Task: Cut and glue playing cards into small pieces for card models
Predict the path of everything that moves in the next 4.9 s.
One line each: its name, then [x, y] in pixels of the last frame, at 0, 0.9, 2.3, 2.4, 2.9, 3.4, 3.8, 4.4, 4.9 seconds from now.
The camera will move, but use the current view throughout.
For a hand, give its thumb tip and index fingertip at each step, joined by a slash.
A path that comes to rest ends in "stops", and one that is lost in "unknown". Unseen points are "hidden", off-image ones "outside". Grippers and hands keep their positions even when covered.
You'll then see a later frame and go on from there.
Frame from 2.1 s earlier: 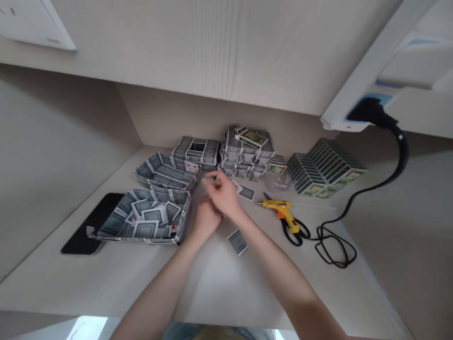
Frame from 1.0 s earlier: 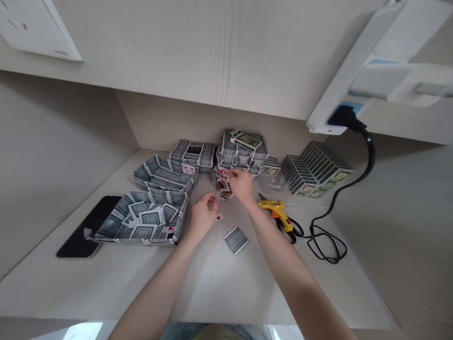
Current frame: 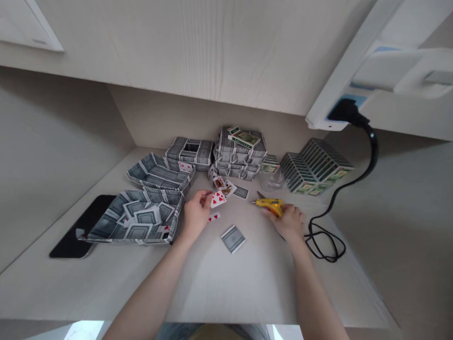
yellow hot glue gun: [273, 205] [263, 200] [273, 204] stops
folded red hearts card: [218, 198] [232, 205] [217, 194] [216, 194] [217, 196] [217, 199] [217, 201] [226, 208] [230, 217]
narrow red hearts card strip: [214, 217] [214, 217] [214, 217] [214, 217] [212, 218] [218, 221] [230, 209] [238, 209] [241, 211]
left hand: [211, 196]/[211, 194] [226, 205]/[225, 209] [210, 195]/[210, 194] [209, 195]/[209, 193] [210, 196]/[210, 194] [212, 196]/[212, 195] [210, 197]/[213, 196] [221, 204]/[223, 204] [228, 205]/[230, 207]
right hand: [267, 207]/[282, 206] [260, 208]/[269, 203] [271, 208]/[284, 205] [269, 207]/[280, 202] [220, 226]/[213, 224] [223, 226]/[221, 220] [234, 213]/[234, 217] [245, 209]/[246, 213] [246, 209]/[247, 215]

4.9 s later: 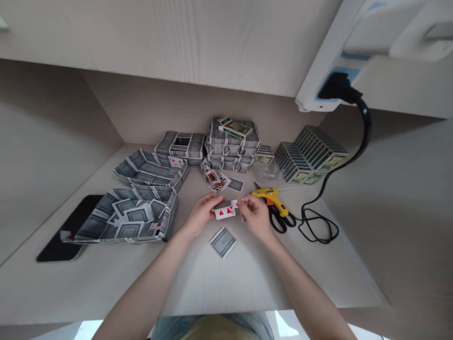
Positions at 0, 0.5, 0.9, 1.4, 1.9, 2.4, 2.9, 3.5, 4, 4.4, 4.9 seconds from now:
folded red hearts card: [224, 211] [225, 216] [227, 220] [229, 224] [233, 221] [210, 191] [129, 231] stops
narrow red hearts card strip: [234, 204] [233, 208] [234, 210] [235, 212] [239, 209] [226, 186] [124, 219] stops
small folded red face card: [212, 177] [212, 177] [212, 177] [212, 177] [212, 177] [212, 177] [212, 177] [209, 177] [197, 182] stops
left hand: [221, 198]/[224, 201] [228, 208]/[230, 208] [231, 214]/[229, 218] [233, 214]/[226, 225] [234, 212]/[228, 223] [217, 194]/[219, 201] [209, 201]/[212, 196] [203, 199]/[207, 192] [203, 193]/[202, 186] [203, 196]/[204, 187] [209, 198]/[211, 194]
right hand: [239, 202]/[241, 207] [238, 206]/[238, 211] [238, 208]/[239, 213] [239, 208]/[240, 214] [245, 204]/[245, 209] [232, 183]/[230, 185] [210, 224]/[210, 216] [214, 190]/[220, 181] [208, 187]/[207, 184] [262, 198]/[262, 195] [278, 211]/[280, 209]

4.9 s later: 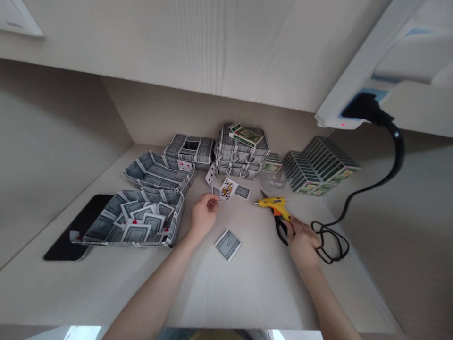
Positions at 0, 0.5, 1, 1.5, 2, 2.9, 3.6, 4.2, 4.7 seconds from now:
black-handled scissors: [282, 226] [282, 226] [282, 226] [282, 226] [282, 226] [282, 226] [283, 226] [277, 225] [266, 225]
queen of spades card: [228, 189] [228, 189] [223, 189] [229, 193] [229, 208] [216, 258] [212, 259] stops
left hand: [216, 204]/[219, 201] [218, 208]/[223, 205] [211, 202]/[214, 199] [221, 199]/[222, 193] [231, 210]/[229, 210] [218, 195]/[221, 201] [224, 202]/[224, 209] [225, 204]/[225, 211] [214, 195]/[217, 200]
right hand: [286, 223]/[287, 220] [251, 213]/[250, 198] [221, 206]/[223, 180] [227, 201]/[231, 183] [233, 213]/[233, 206] [218, 251]/[217, 226] [282, 217]/[284, 218] unknown

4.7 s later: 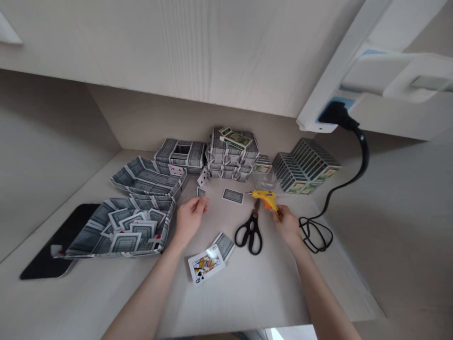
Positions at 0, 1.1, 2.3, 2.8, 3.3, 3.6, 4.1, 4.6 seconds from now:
queen of spades card: [206, 264] [200, 274] [224, 211] [223, 211] [226, 213] [224, 216] stops
left hand: [206, 199]/[209, 203] [207, 201]/[209, 205] [227, 218]/[226, 210] [222, 220]/[225, 216] [226, 214]/[227, 209] [225, 212]/[226, 212] stops
right hand: [271, 211]/[272, 208] [202, 301]/[197, 254] [228, 212]/[225, 215] [222, 217]/[225, 211] [225, 217]/[228, 210] [226, 214]/[226, 215] stops

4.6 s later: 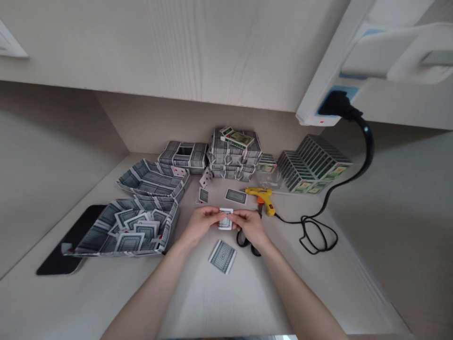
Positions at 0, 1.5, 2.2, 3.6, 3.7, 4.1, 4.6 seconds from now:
left hand: [226, 213]/[226, 214] [225, 213]/[223, 219] [225, 211]/[220, 220] stops
right hand: [229, 215]/[227, 217] [228, 214]/[229, 225] stops

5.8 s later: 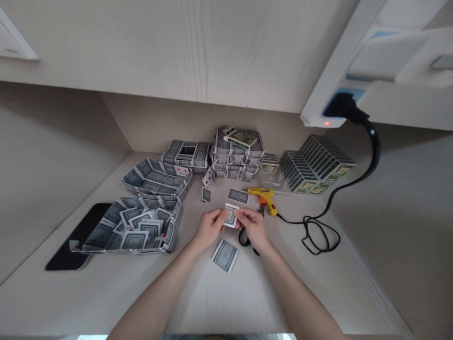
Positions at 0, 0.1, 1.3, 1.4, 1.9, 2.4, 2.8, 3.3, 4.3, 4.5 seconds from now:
left hand: [228, 211]/[227, 223] [228, 213]/[226, 225] [229, 212]/[226, 226] [230, 212]/[226, 227] [229, 210]/[224, 226] [225, 209]/[220, 220] [225, 209]/[220, 220] [226, 209]/[224, 224] [230, 220]/[226, 227] [226, 217]/[224, 223]
right hand: [236, 211]/[235, 220] [237, 211]/[235, 221] [239, 208]/[237, 219] [239, 208]/[237, 219] [238, 209]/[239, 221] [233, 213]/[235, 226] [232, 215]/[235, 227] [233, 216]/[235, 227] stops

